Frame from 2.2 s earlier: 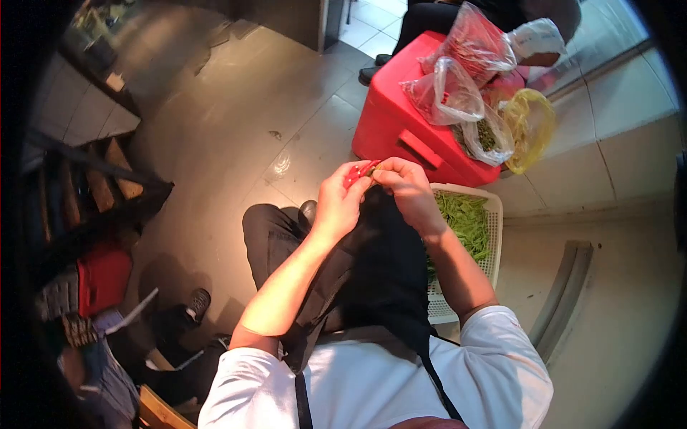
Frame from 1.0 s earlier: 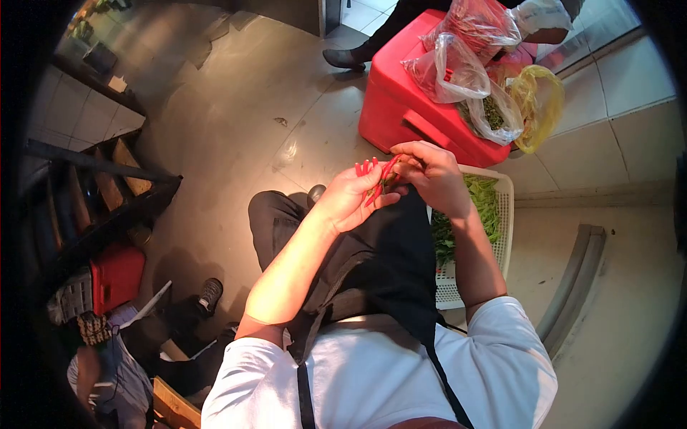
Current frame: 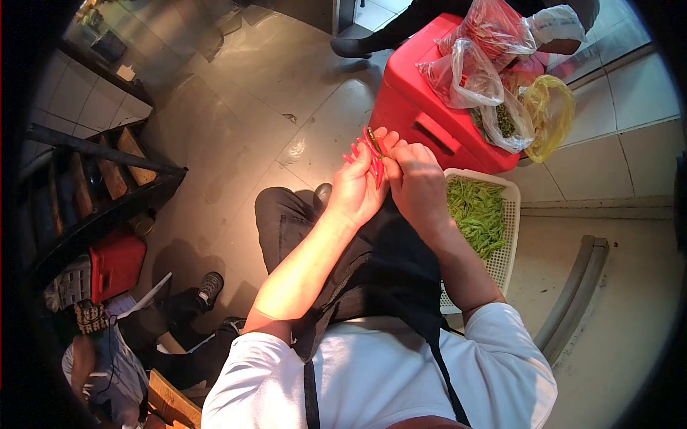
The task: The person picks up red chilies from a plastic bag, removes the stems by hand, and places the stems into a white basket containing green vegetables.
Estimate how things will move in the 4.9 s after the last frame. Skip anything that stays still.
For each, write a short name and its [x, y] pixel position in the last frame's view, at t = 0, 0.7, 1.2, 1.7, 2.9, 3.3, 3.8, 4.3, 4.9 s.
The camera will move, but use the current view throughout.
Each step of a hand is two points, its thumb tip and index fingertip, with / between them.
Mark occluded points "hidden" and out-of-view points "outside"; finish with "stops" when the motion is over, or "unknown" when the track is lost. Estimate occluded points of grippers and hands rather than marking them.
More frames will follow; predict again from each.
bunch of red chilies: [370, 157] [367, 157] [385, 174] [391, 176] [361, 157] [377, 163] [383, 162] [365, 155] [351, 153]
left hand: [357, 140]/[383, 129] [354, 139]/[377, 132] [396, 168]/[406, 170] [402, 171]/[413, 178] [358, 147]/[374, 139] [386, 163]/[392, 164] [388, 158]/[400, 157] [356, 141]/[379, 135] [342, 144]/[358, 134]
right hand: [389, 159]/[392, 151] [398, 175]/[401, 174] [422, 171]/[427, 170] [450, 155]/[441, 167] [391, 177]/[391, 166] [398, 169]/[399, 162] [494, 127]/[491, 132] [429, 153]/[431, 150] [367, 178]/[370, 172]

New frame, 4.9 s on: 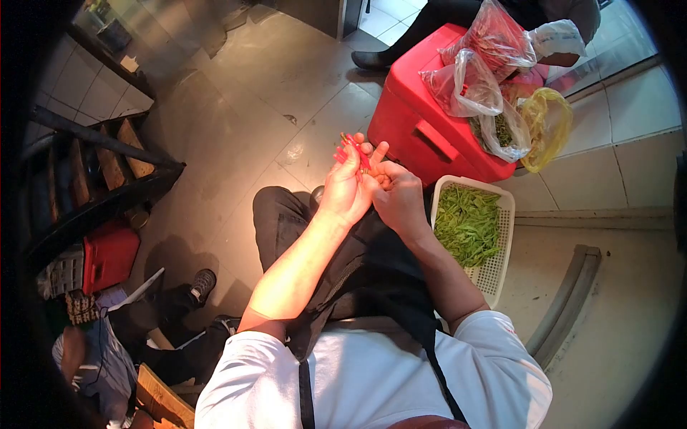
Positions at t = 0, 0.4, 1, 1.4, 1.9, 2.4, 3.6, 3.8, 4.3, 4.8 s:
bunch of red chilies: [354, 154] [344, 140] [355, 146] [370, 155] [389, 174] [396, 162] [410, 168] [427, 172] [475, 87] hidden
left hand: [346, 145]/[362, 137] [337, 132]/[350, 122] [364, 140]/[370, 135] [379, 155]/[382, 152] [400, 178]/[403, 179] [409, 165]/[410, 166] [394, 132]/[432, 156] [423, 150]/[442, 165] [480, 68]/[484, 74] [505, 60]/[498, 78]
right hand: [369, 179]/[372, 174] [377, 176]/[379, 176] [392, 167]/[394, 161] [401, 167]/[403, 160] [414, 188]/[414, 185] [519, 127]/[518, 122] [447, 145]/[416, 140] [477, 148]/[442, 139] [522, 192]/[499, 186] [541, 159]/[540, 153]

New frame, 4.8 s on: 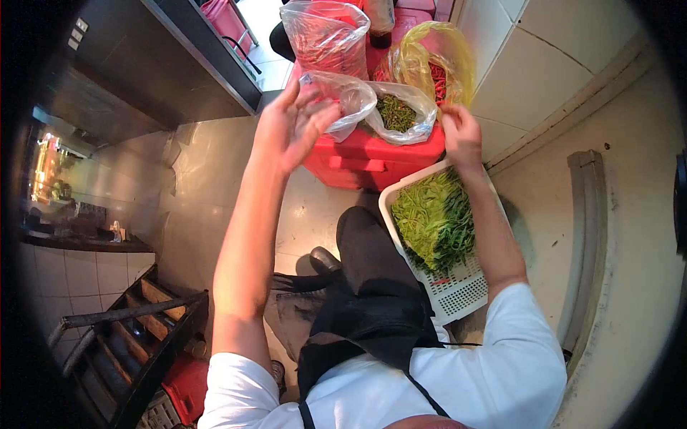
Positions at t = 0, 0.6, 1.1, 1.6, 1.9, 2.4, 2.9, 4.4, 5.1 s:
bunch of red chilies: hidden hidden hidden [446, 57] [446, 53] [455, 51] [303, 214] [265, 244] [284, 250]
left hand: [293, 82]/[321, 90] [241, 274]/[259, 264] [275, 268]/[294, 261] [258, 279]/[273, 272] [260, 279]/[274, 273] [262, 276]/[278, 266] [267, 207]/[285, 175] [243, 236]/[250, 223] [275, 241]/[284, 229]
right hand: [446, 115]/[442, 108] [420, 81]/[422, 74] [417, 88]/[425, 81] [435, 54]/[437, 53] [437, 52]/[438, 48] [454, 43]/[452, 42] [290, 216]/[279, 197] [276, 262]/[274, 251] [284, 248]/[272, 238]

